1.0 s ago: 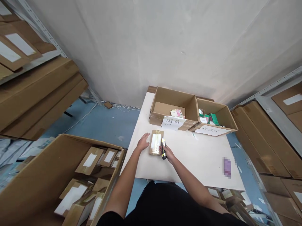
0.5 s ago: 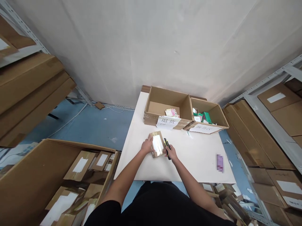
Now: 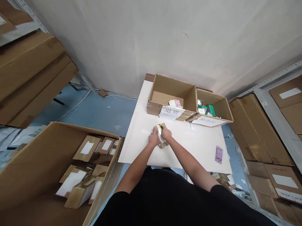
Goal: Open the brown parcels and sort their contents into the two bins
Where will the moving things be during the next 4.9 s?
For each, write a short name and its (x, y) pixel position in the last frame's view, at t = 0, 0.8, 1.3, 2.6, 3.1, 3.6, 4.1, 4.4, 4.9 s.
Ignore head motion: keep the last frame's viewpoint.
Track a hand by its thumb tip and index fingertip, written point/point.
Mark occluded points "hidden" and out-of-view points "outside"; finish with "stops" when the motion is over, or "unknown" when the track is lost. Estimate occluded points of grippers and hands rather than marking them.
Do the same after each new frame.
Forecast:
small brown parcel with white label: (161, 136) (164, 136) (168, 137) (177, 141) (175, 140) (175, 137) (179, 137) (179, 136) (179, 138)
black and yellow utility knife: (162, 129) (173, 150) (190, 158) (190, 156) (187, 146) (181, 143) (193, 141) (192, 153) (193, 145)
left hand: (161, 143)/(159, 129) (162, 143)/(160, 129) (170, 144)/(163, 133) (176, 147)/(176, 139) (173, 142)/(171, 136) (170, 142)/(166, 136) (178, 142)/(180, 134) (180, 142)/(181, 131) (183, 143)/(178, 133)
right hand: (161, 132)/(163, 129) (173, 155)/(172, 152) (189, 156)/(188, 158) (187, 151)/(189, 157) (182, 142)/(185, 145) (176, 142)/(180, 143) (192, 140)/(191, 142) (192, 147)/(191, 152) (191, 139)/(191, 145)

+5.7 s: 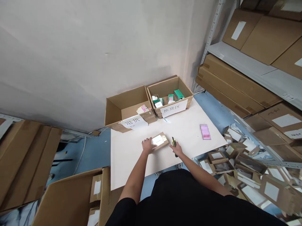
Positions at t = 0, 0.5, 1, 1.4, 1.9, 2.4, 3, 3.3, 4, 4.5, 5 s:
small brown parcel with white label: (159, 141) (161, 144) (160, 143) (159, 144) (161, 144) (162, 144) (144, 148) (140, 148) stops
black and yellow utility knife: (174, 145) (171, 138) (182, 140) (186, 141) stops
left hand: (156, 146)/(152, 139) (161, 146)/(154, 143) (159, 145)/(153, 145) (157, 145)/(151, 144) (156, 147)/(157, 149) (154, 148)/(155, 152) (133, 151)/(135, 149) (129, 153)/(128, 147) (138, 163)/(136, 160) stops
right hand: (169, 144)/(173, 145) (166, 141)/(171, 139) (183, 139)/(185, 135) (165, 150)/(161, 141) (160, 149)/(162, 139) (168, 145)/(168, 140) (148, 146)/(148, 147) (144, 147)/(147, 145) (143, 147)/(140, 139) (143, 144)/(138, 136) (142, 140)/(142, 133)

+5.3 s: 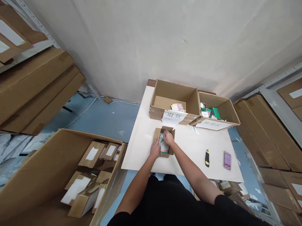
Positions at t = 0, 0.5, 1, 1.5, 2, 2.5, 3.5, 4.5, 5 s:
green product carton: (164, 142) (166, 138) (165, 138) (164, 141) (166, 137) (178, 141) (179, 145) stops
left hand: (160, 155)/(160, 151) (162, 155)/(162, 151) (163, 156)/(161, 149) (162, 155)/(161, 148) (161, 155)/(160, 150) (156, 153)/(155, 151) (183, 152)/(186, 141) (180, 142)/(181, 138) (180, 149)/(180, 138)
right hand: (165, 136)/(162, 132) (167, 139)/(165, 136) (167, 141)/(166, 134) (164, 140)/(166, 136) (170, 133)/(170, 127) (182, 139)/(182, 135) (185, 147)/(182, 141) (185, 145)/(183, 140) (181, 149)/(182, 144)

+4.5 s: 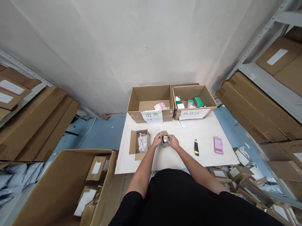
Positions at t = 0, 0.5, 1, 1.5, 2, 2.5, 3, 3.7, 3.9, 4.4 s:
green product carton: (165, 140) (165, 140) (167, 140) (170, 146) (170, 146) (170, 146) (170, 146) (170, 146) (170, 146) (166, 143)
pale bottle with clear cap: (165, 139) (164, 138) (167, 124) (167, 126) (170, 124) (173, 125) (173, 125) (172, 133) (171, 134) (168, 130)
left hand: (163, 138)/(164, 134) (165, 145)/(164, 135) (168, 147)/(163, 133) (172, 124)/(162, 115) (175, 121)/(159, 103) (174, 120)/(158, 103) (175, 121)/(159, 104) (175, 129)/(162, 113) (172, 132)/(163, 117) (167, 143)/(162, 133)
right hand: (168, 140)/(167, 136) (165, 144)/(166, 140) (166, 119)/(168, 115) (166, 117)/(168, 114) (168, 132)/(175, 111) (171, 133)/(177, 112) (170, 134)/(181, 113) (172, 125)/(170, 115) (172, 127)/(170, 118) (171, 124)/(175, 119)

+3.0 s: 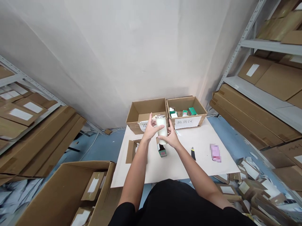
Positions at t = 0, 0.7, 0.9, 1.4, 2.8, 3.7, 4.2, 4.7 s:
green product carton: (162, 151) (162, 151) (162, 151) (162, 151) (164, 149) (166, 151) (165, 148) (177, 112)
pale bottle with clear cap: (162, 129) (162, 137) (163, 139) (162, 136) (162, 147) hidden hidden hidden
left hand: (163, 125)/(151, 112) (164, 133)/(155, 120) (163, 137)/(156, 125) (163, 151)/(159, 142) (162, 149)/(161, 145) (163, 153)/(164, 149) (162, 146)/(160, 144) unknown
right hand: (159, 137)/(170, 119) (161, 129)/(160, 122) (162, 131)/(162, 124) (163, 130)/(168, 126) (165, 149)/(166, 145) (165, 153)/(165, 151) (165, 145)/(166, 144) (180, 107)/(179, 107)

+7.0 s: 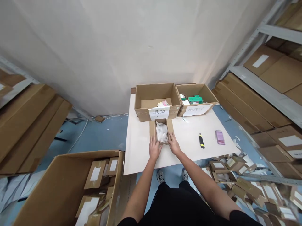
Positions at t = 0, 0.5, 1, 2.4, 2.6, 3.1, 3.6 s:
small brown parcel with white label: (161, 132) (220, 126) outside hidden hidden hidden hidden
left hand: (161, 146)/(161, 143) (213, 138)/(212, 138) (299, 181)/outside (195, 136)/(196, 129) (156, 148)/(154, 139) (78, 210)/(70, 205) outside
right hand: (169, 143)/(166, 145) (222, 142)/(218, 140) outside (204, 134)/(203, 126) (163, 142)/(159, 134) (96, 185)/(83, 182) (76, 195)/(62, 196)

